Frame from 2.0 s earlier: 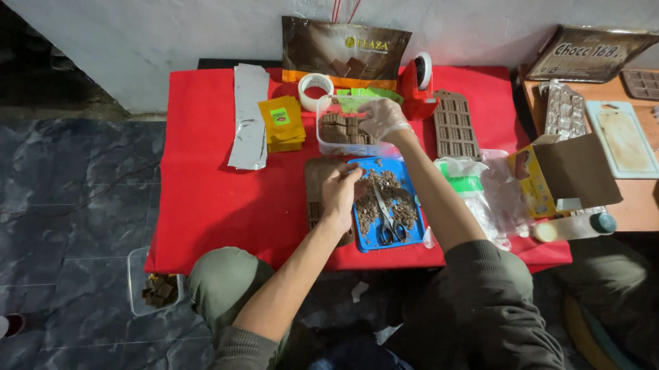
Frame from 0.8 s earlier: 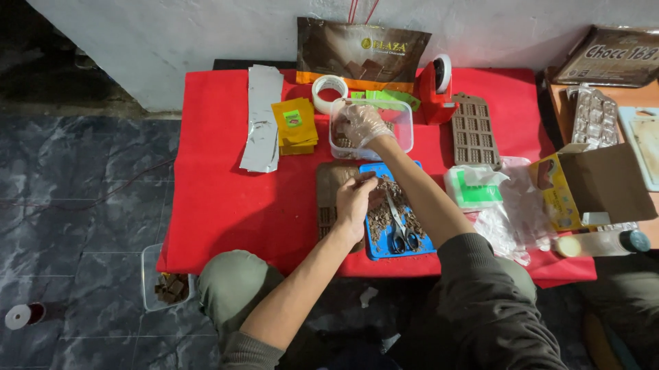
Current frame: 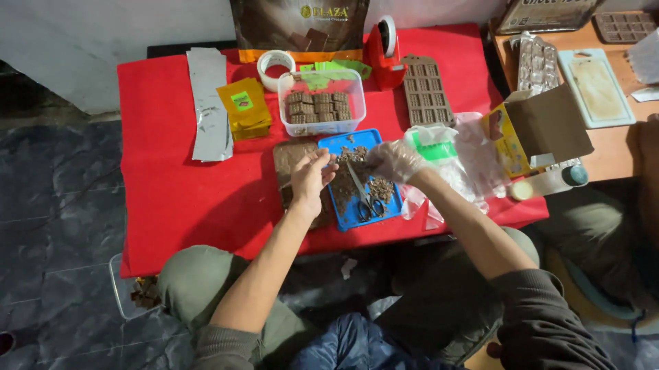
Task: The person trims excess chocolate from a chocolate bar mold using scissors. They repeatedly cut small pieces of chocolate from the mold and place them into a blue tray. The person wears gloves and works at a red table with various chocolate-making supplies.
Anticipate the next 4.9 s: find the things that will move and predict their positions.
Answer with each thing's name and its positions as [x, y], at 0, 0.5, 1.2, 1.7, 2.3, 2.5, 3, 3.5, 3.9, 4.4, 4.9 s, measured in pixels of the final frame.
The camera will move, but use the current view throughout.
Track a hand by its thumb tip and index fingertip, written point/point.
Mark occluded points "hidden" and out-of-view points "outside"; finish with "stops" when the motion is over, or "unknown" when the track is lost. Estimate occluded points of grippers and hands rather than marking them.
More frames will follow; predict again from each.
small chocolate fragment: [331, 161] [340, 162] [344, 161] [344, 160] [344, 163] stops
left hand: [328, 153]/[326, 151] [339, 157]/[334, 153] [346, 159]/[343, 153] [346, 159]/[341, 153] [347, 160]/[340, 155] stops
right hand: [371, 174]/[369, 169] [365, 170]/[360, 165] [366, 205]/[371, 201] [368, 208]/[369, 196] [369, 210]/[365, 197] [363, 205]/[362, 199] [359, 203]/[360, 195] stops

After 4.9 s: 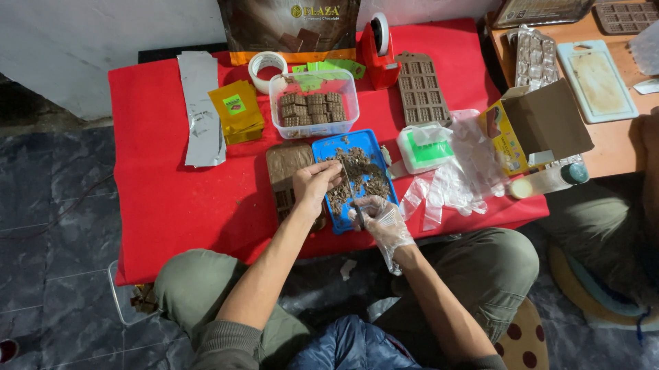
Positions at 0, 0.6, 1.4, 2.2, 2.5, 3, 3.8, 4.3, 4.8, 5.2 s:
black-handled scissors: [352, 197] [352, 202] [366, 196] [364, 199] [362, 199] [356, 197] [353, 198] [352, 200] [351, 200] [352, 206]
left hand: [342, 165]/[336, 161] [340, 165]/[334, 161] [342, 179]/[345, 167] [348, 182]/[343, 186] [346, 170]/[347, 166] [343, 170]/[341, 158] [339, 167]/[336, 157] stops

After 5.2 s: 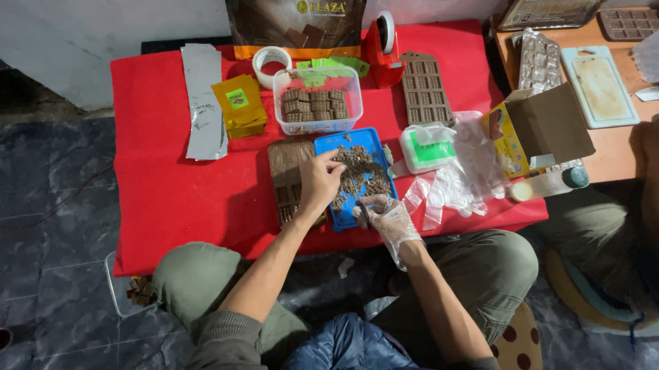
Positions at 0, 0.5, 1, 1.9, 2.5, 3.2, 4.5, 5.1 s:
black-handled scissors: [360, 200] [362, 191] [366, 191] [333, 181] [317, 183] stops
left hand: [344, 166]/[340, 150] [347, 177]/[346, 158] [340, 178]/[344, 156] [290, 198]/[262, 176] [275, 194]/[267, 181] [282, 190]/[270, 174] [286, 190]/[284, 169] [275, 172]/[278, 173]
right hand: [360, 211]/[355, 201] [365, 208]/[365, 196] [365, 205]/[369, 193] [357, 199]/[359, 190] [311, 188]/[313, 173] [295, 191]/[298, 167] [286, 189]/[290, 161] [285, 192]/[293, 160]

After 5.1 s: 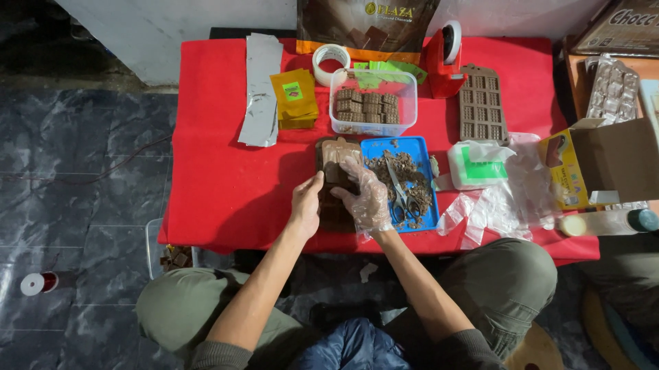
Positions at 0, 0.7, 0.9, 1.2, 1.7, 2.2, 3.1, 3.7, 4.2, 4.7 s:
black-handled scissors: [398, 191] [398, 191] [398, 191] [398, 191] [398, 191] [398, 191] hidden hidden [423, 191] [425, 190]
small rough-edged chocolate bar: [334, 174] [334, 173] [334, 175] [335, 174] [337, 174] [343, 178] [371, 174] [398, 169] [388, 168] [389, 169]
left hand: [326, 169]/[325, 171] [325, 167]/[324, 168] [326, 167]/[322, 170] [329, 163]/[324, 168] [327, 166]/[319, 169] [325, 165]/[320, 167] [332, 170]/[321, 165] [403, 177]/[395, 161] [398, 165]/[394, 160] [393, 161]/[388, 155]
right hand: [333, 190]/[345, 161] [331, 193]/[344, 162] [331, 192]/[343, 163] [330, 194]/[342, 164] [332, 192]/[342, 161] [331, 184]/[335, 162] [362, 179]/[376, 158] [390, 194]/[401, 167] [404, 214]/[411, 198] [405, 212]/[409, 202]

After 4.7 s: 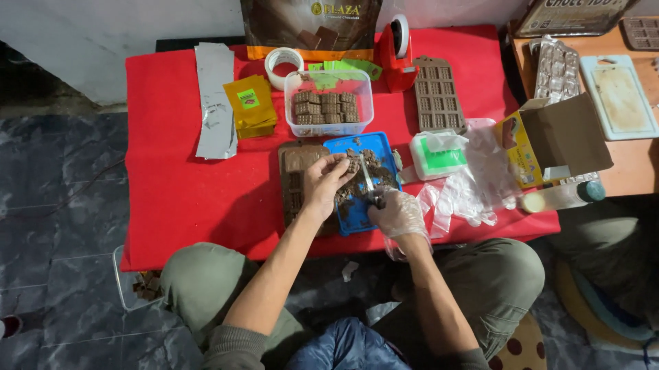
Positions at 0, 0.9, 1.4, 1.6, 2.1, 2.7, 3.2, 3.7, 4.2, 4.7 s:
right hand: [368, 208]/[372, 198] [359, 209]/[361, 199] [361, 210]/[362, 199] [363, 207]/[362, 200] [359, 208]/[361, 200] [358, 211]/[359, 200] [361, 214]/[360, 201] [358, 208]/[361, 199] [362, 207]/[364, 198] [358, 208]/[360, 203]

